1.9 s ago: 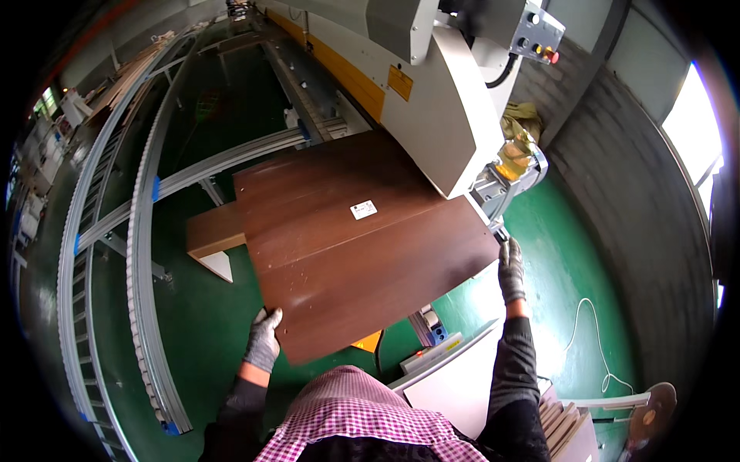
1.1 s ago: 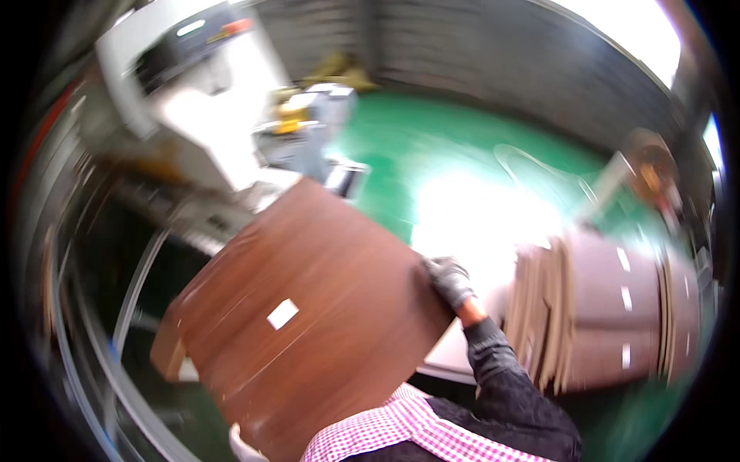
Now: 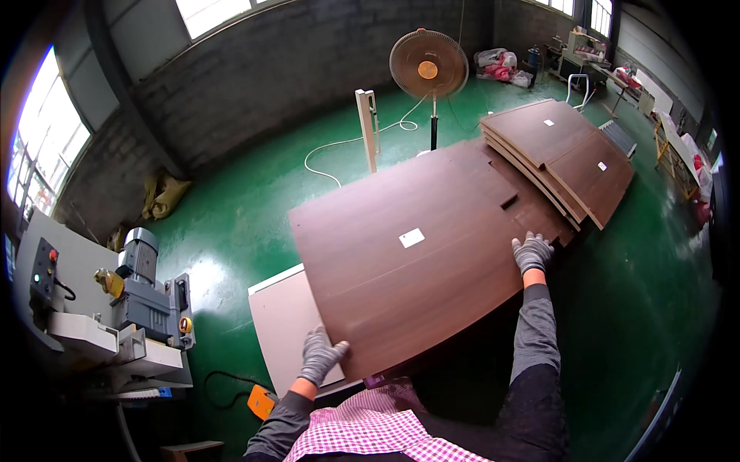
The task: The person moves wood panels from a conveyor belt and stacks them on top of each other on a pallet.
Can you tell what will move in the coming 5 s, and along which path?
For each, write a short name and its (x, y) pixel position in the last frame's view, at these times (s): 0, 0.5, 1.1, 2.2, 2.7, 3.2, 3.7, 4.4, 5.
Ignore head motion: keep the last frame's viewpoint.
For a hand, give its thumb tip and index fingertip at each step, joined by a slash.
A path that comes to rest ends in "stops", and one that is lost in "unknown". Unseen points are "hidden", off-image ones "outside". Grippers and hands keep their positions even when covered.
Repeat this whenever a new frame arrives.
brown wood panel: (410, 256) (418, 244) (398, 260) hidden hidden hidden hidden (273, 246) (273, 246)
brown wood panel: hidden hidden hidden hidden hidden (115, 421) (119, 417) (127, 418) (150, 416)
left hand: (345, 344)/(325, 326) (398, 333)/(367, 303) (326, 412)/(327, 413) outside outside outside outside outside outside
right hand: (515, 240)/(527, 237) (526, 239)/(537, 228) (456, 272)/(475, 254) (245, 347)/(248, 343) (213, 344)/(212, 341) (185, 337)/(186, 334) (156, 335)/(156, 328) (153, 322)/(164, 315) (267, 303)/(288, 310)

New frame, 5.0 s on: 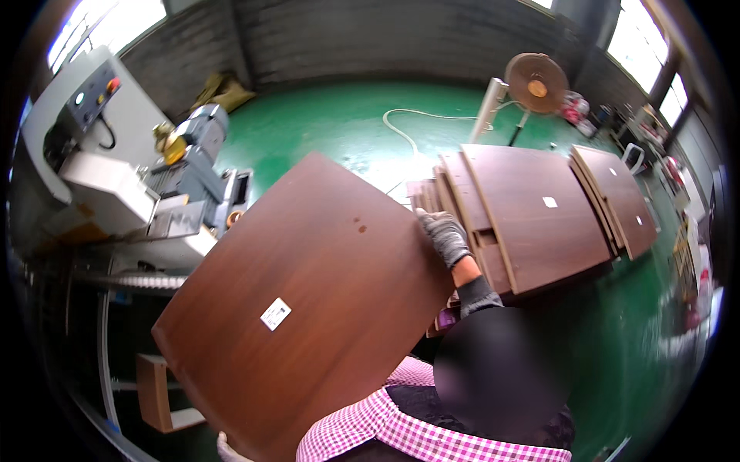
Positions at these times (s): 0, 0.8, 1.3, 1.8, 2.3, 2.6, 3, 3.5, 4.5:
brown wood panel: (301, 306) (608, 202) (610, 187) (576, 192) (475, 261) stops
brown wood panel: hidden hidden hidden hidden hidden hidden (117, 322) (118, 335) (533, 226)
left hand: (222, 432)/(227, 424) (431, 267)/(428, 262) (480, 260)/(471, 251) (488, 256)/(477, 251) (341, 343)/(346, 345) (175, 396)/(180, 398) (149, 381)/(152, 375) (200, 431)/(197, 423) (342, 295)/(342, 297)
right hand: (418, 211)/(427, 226) (574, 232)/(576, 233) (577, 240)/(583, 233) (574, 246)/(580, 241) (512, 245)/(521, 233) (426, 223)/(431, 206) (263, 231)/(262, 220) (220, 217)/(230, 204) (548, 243)/(549, 253)

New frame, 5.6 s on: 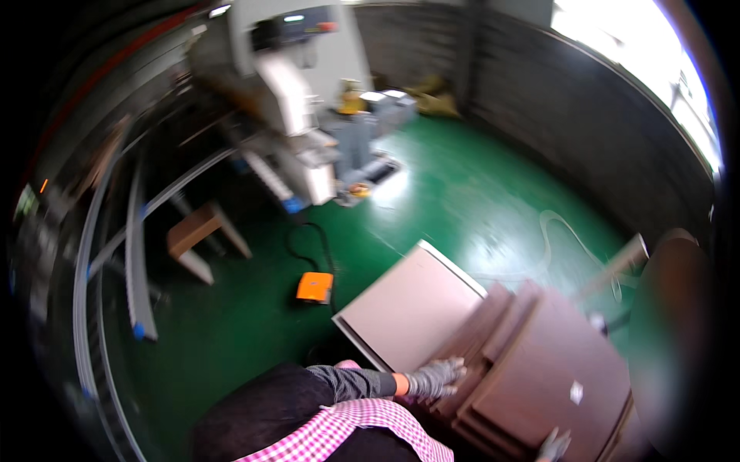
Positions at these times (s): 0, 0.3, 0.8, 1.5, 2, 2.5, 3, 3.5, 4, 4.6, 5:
brown wood panel: (555, 381) (519, 344) stops
brown wood panel: hidden (173, 140) (173, 140) (173, 140) (173, 140) (231, 162) (235, 172) (228, 170) (262, 164) (412, 290) (447, 362)
left hand: (453, 390)/(463, 368) (339, 335)/(338, 333) (232, 318)/(234, 324) (235, 335)/(235, 336) (186, 247)/(187, 252) (179, 209)/(177, 221) (195, 228)/(200, 236) (200, 277)/(204, 281) (197, 271)/(208, 276) (268, 262)/(273, 272) (316, 274)/(320, 283)
right hand: (555, 429)/(570, 430) (515, 386)/(536, 389) (497, 378)/(526, 382) (495, 384)/(521, 387) (499, 382)/(524, 392) (499, 391)/(523, 399) (491, 375)/(514, 387) (322, 226)/(315, 235) (304, 288)/(309, 281) (377, 387)/(388, 372) (384, 432)/(394, 421)

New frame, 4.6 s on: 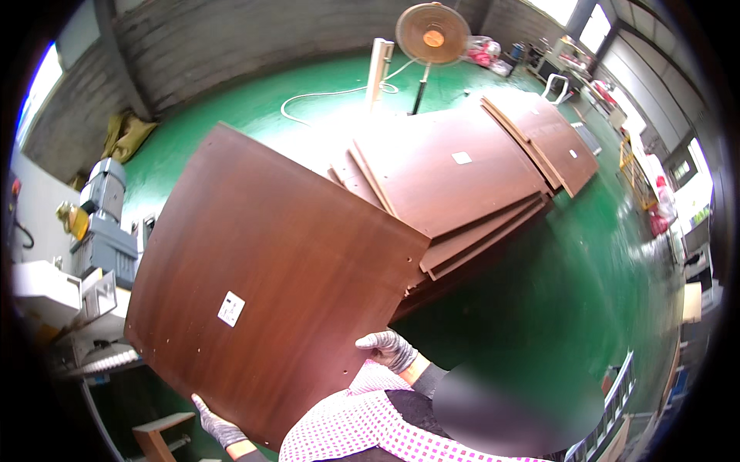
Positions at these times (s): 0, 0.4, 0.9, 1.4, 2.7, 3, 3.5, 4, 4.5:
brown wood panel: (266, 283) (348, 273) (458, 206) (527, 151) hidden hidden hidden hidden (558, 134)
brown wood panel: hidden hidden hidden hidden (96, 427) (96, 427) (104, 412) (137, 447) (194, 423)
left hand: (195, 395)/(207, 393) (219, 352)/(230, 351) (336, 262)/(331, 258) (493, 152)/(490, 153) (231, 442)/(226, 457) outside outside/(159, 459) outside outside
right hand: (363, 342)/(350, 326) (416, 349)/(407, 336) (510, 271)/(502, 262) (570, 179)/(567, 177) (367, 290)/(351, 288) (246, 313)/(245, 314) (173, 373)/(181, 380) (157, 385)/(160, 388) (276, 407)/(264, 403)

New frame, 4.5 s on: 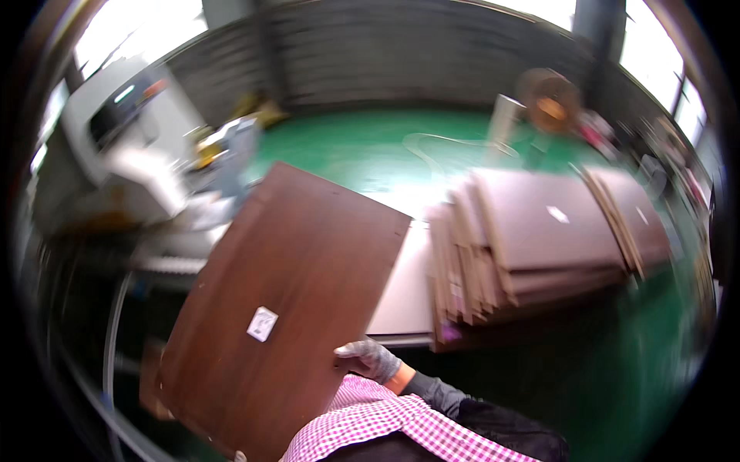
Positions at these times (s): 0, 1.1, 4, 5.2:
brown wood panel: (277, 312) (619, 226) hidden (627, 204)
brown wood panel: hidden hidden (131, 301) (562, 296)
left hand: (239, 445)/(227, 427) (605, 228)/(595, 222) (130, 382)/(133, 380) (391, 325)/(388, 321)
right hand: (343, 350)/(332, 344) (635, 248)/(631, 247) (162, 278)/(157, 282) (552, 336)/(547, 329)

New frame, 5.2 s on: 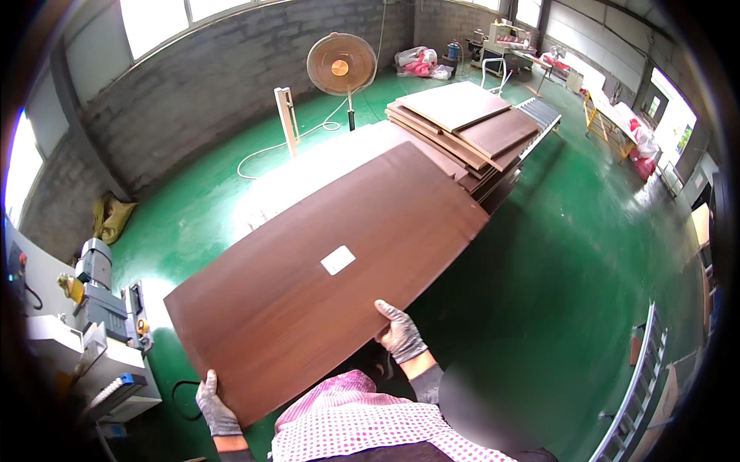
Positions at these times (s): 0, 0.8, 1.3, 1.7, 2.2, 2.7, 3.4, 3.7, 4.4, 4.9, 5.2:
brown wood panel: (335, 271) (363, 176) (335, 173) (304, 192) (297, 210) (276, 221) stops
brown wood panel: hidden hidden hidden hidden hidden hidden hidden hidden hidden (95, 440) (97, 418)
left hand: (212, 373)/(216, 369) (263, 261)/(270, 266) (280, 257)/(255, 248) (290, 263)/(269, 255) (278, 330)/(268, 323) outside unknown
right hand: (383, 303)/(378, 297) (395, 204)/(390, 204) (371, 215)/(366, 203) (349, 231)/(350, 210) (329, 219)/(335, 204) (327, 224)/(332, 208) (311, 219)/(325, 207) (266, 231)/(276, 215) (148, 373)/(158, 370) (143, 429)/(144, 426) (184, 407)/(185, 406)

